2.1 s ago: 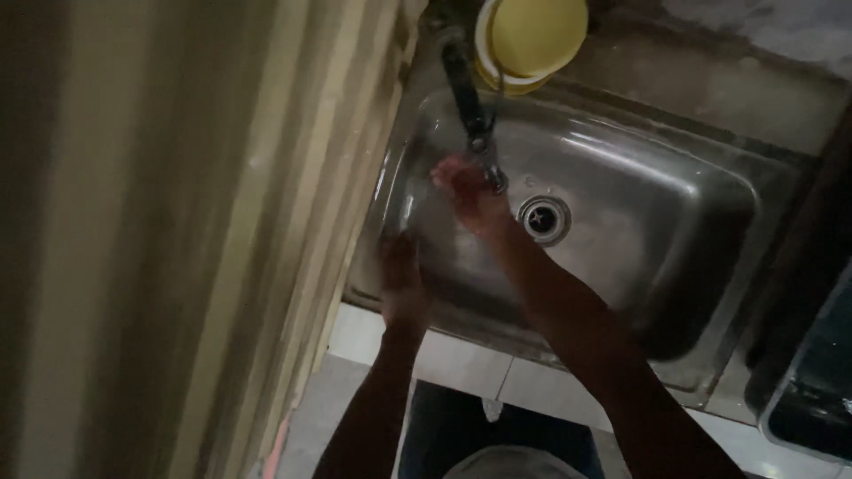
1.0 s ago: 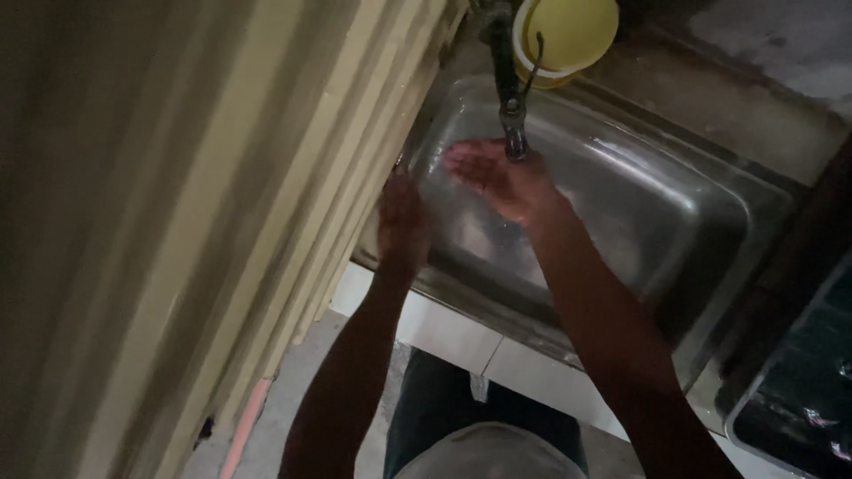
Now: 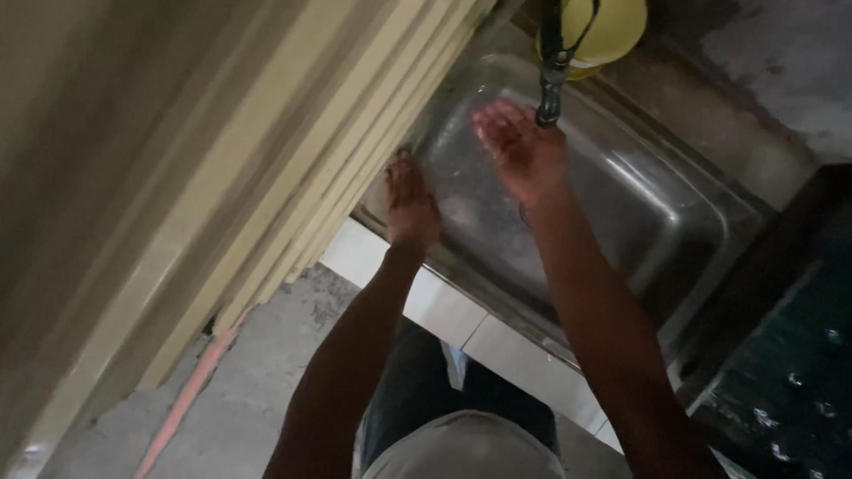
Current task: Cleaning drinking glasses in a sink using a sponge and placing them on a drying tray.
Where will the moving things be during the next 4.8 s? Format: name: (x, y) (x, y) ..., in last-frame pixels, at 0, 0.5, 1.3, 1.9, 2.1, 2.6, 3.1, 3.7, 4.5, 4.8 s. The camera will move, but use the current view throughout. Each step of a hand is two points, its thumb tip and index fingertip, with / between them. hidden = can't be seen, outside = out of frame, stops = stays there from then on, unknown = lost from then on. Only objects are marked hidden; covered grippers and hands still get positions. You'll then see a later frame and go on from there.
left hand: (430, 193)/(414, 158) (507, 108)/(522, 96) (402, 228)/(397, 196) (473, 151)/(473, 114) (474, 121)/(478, 97) (487, 154)/(484, 134) (513, 134)/(527, 113) (476, 167)/(487, 139) (456, 249)/(455, 225) (477, 201)/(475, 202)
right hand: (521, 114)/(495, 111) (553, 129)/(539, 109) (438, 244)/(433, 223) (537, 130)/(516, 116) (536, 125)/(531, 125) (545, 125)/(524, 118) (520, 124)/(503, 121) (552, 135)/(542, 136) (534, 131)/(510, 125) (543, 131)/(521, 125)

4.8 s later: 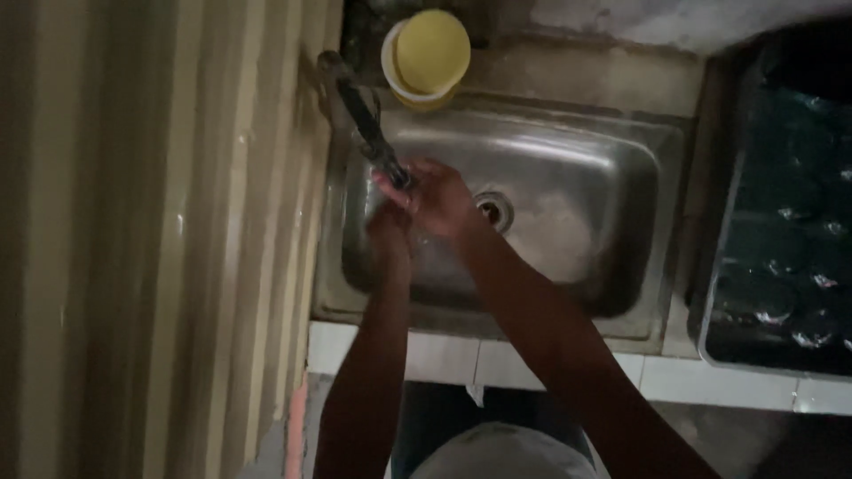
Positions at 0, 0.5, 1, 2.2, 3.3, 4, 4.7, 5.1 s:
thin metal faucet lever: (377, 113) (377, 113) (377, 113) (377, 113) (377, 113) (397, 195) (427, 177) (427, 177)
left hand: (418, 225)/(419, 224) (433, 174)/(451, 178) (588, 249)/(595, 229) (435, 164)/(425, 159) (421, 169)/(422, 194) (387, 220)/(355, 179) (413, 199)/(423, 212) (506, 231)/(507, 241)
right hand: (418, 157)/(396, 164) (479, 173)/(463, 168) (591, 256)/(584, 246) (469, 194)/(476, 170) (411, 165)/(413, 183) (390, 172)/(386, 164) (443, 196)/(442, 196) (484, 233)/(481, 221)

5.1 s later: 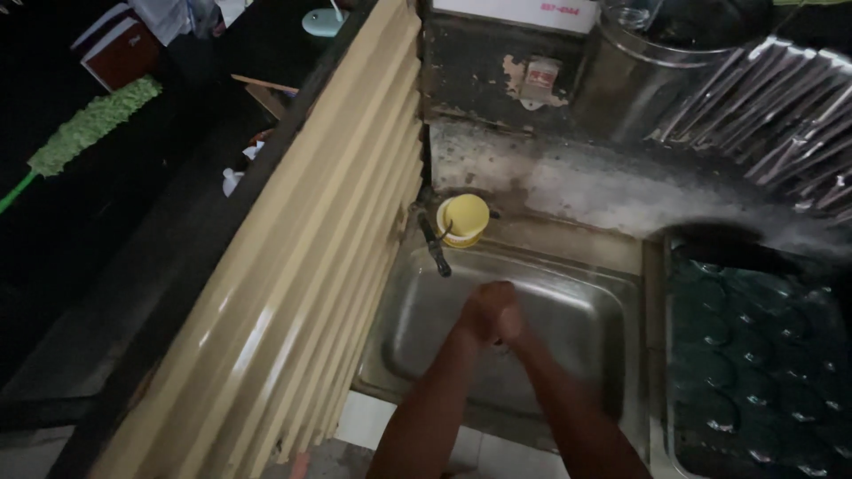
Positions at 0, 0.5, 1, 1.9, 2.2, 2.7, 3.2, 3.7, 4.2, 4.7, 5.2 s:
round yellow sponge: (466, 216) (466, 216) (466, 216) (471, 246) (447, 293) (435, 304) hidden hidden hidden hidden hidden
thin metal faucet lever: (445, 232) (445, 232) (445, 232) (426, 242) stops
left hand: (494, 285)/(495, 292) (501, 285)/(507, 294) (463, 289)/(465, 303) (434, 230)/(428, 234) (418, 266)/(413, 266) (432, 271)/(430, 270) (392, 270)/(404, 270) (428, 262)/(445, 262) (436, 265)/(451, 265) (430, 261)/(443, 246) (439, 268)/(442, 263)
right hand: (484, 315)/(481, 304) (505, 282)/(516, 299) (498, 270)/(500, 264) (490, 235)/(493, 230) (453, 272)/(449, 265) (444, 275)/(448, 254) (433, 290)/(433, 276) (431, 276)/(442, 273) (424, 273)/(438, 269) (434, 298)/(428, 268) (427, 291)/(422, 276)

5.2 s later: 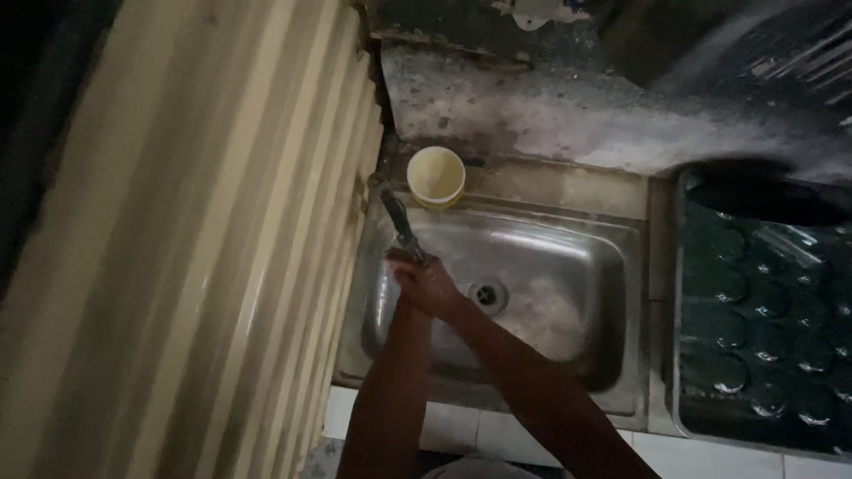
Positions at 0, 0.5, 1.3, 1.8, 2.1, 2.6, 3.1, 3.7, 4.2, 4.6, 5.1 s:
round yellow sponge: hidden hidden hidden hidden hidden (444, 264) (435, 263) (448, 261) (445, 179) (433, 165) (432, 168)
thin metal faucet lever: (398, 218) (398, 218) (398, 218) (398, 218) (398, 218) (398, 218) (413, 220) (422, 213) stops
left hand: (412, 248)/(416, 243) (401, 235)/(407, 224) (404, 251)/(419, 245) (417, 248)/(430, 243) (419, 243)/(432, 243) (409, 246)/(421, 242) (423, 211)/(413, 193) (416, 237)/(409, 219) (394, 285)/(383, 270) (390, 299)/(376, 282) (404, 271)/(398, 258)
right hand: (401, 278)/(393, 261) (410, 265)/(410, 245) (413, 261)/(419, 258) (417, 253)/(420, 249) (423, 260)/(430, 258) (447, 240)/(441, 237) (421, 239)/(418, 240) (440, 234)/(449, 238) (454, 172)/(454, 165) (436, 169)/(456, 144) (433, 190)/(427, 174)

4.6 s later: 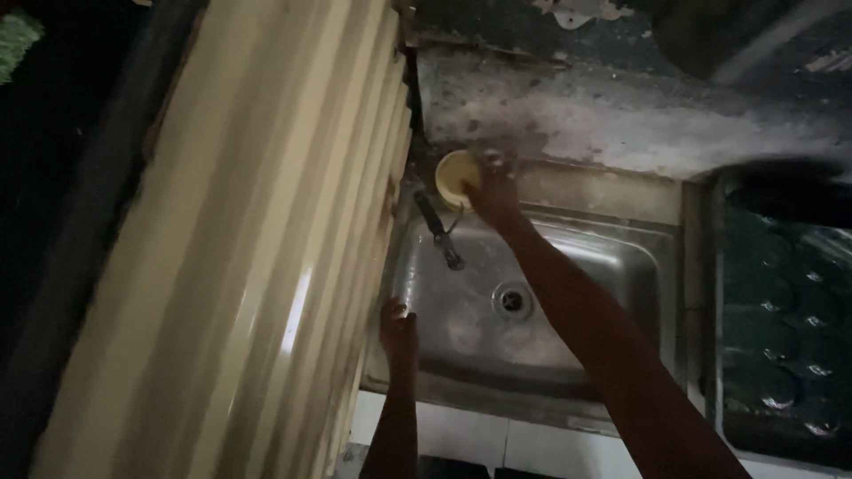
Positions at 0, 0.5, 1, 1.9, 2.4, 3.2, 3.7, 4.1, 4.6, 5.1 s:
round yellow sponge: (461, 178) (460, 181) (454, 168) (457, 186) (482, 170) (456, 185) stops
white plastic tub: (461, 178) (461, 178) (461, 178) (457, 187) (481, 169) (456, 185) stops
thin metal faucet lever: (455, 222) (455, 222) (455, 222) (455, 222) (455, 222) (455, 222) (418, 240) (415, 230) stops
left hand: (411, 313)/(396, 296) (426, 285)/(420, 271) (440, 194)/(430, 186) (436, 187)/(423, 178) (445, 206)/(440, 206) (417, 276)/(416, 271) (405, 235)/(408, 242) (428, 267)/(444, 270) (418, 264)/(432, 258) (442, 261)/(461, 254)
right hand: (462, 182)/(483, 157) (458, 203)/(452, 186) (471, 195)/(450, 184) (481, 183)/(489, 176) (503, 174)/(503, 177) (468, 272)/(469, 268) (421, 286)/(432, 289) (428, 283)/(433, 286) (430, 269)/(420, 261) (462, 268)/(456, 267)

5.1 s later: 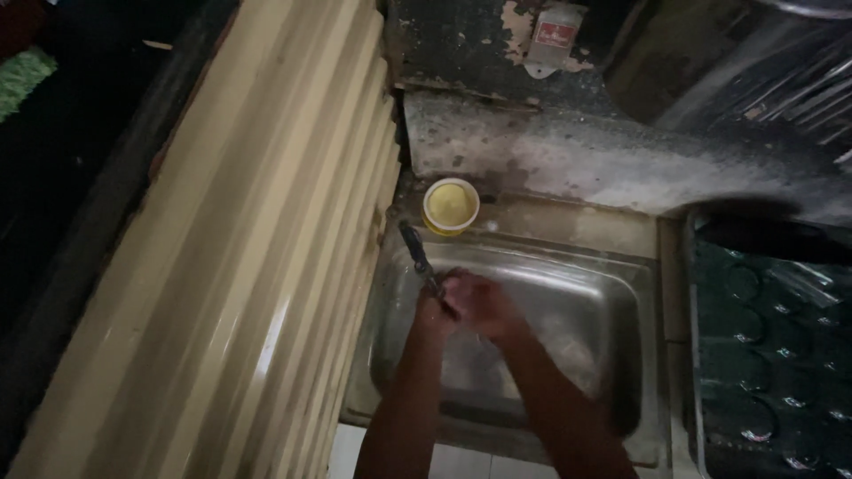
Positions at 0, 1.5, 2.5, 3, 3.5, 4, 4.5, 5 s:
thin metal faucet lever: (414, 247) (414, 247) (420, 248) (438, 238) stops
left hand: (439, 276)/(458, 270) (432, 280)/(438, 287) (426, 261)/(418, 237) (403, 273)/(400, 267) (443, 336)/(426, 318) (539, 329)/(521, 306) (475, 309)/(457, 288) (506, 323)/(499, 304)
right hand: (459, 282)/(453, 282) (464, 267)/(455, 270) (422, 294)/(417, 285) (429, 274)/(422, 274) (522, 347)/(528, 334) (559, 335)/(579, 314) (504, 309)/(524, 285) (518, 312)/(528, 290)

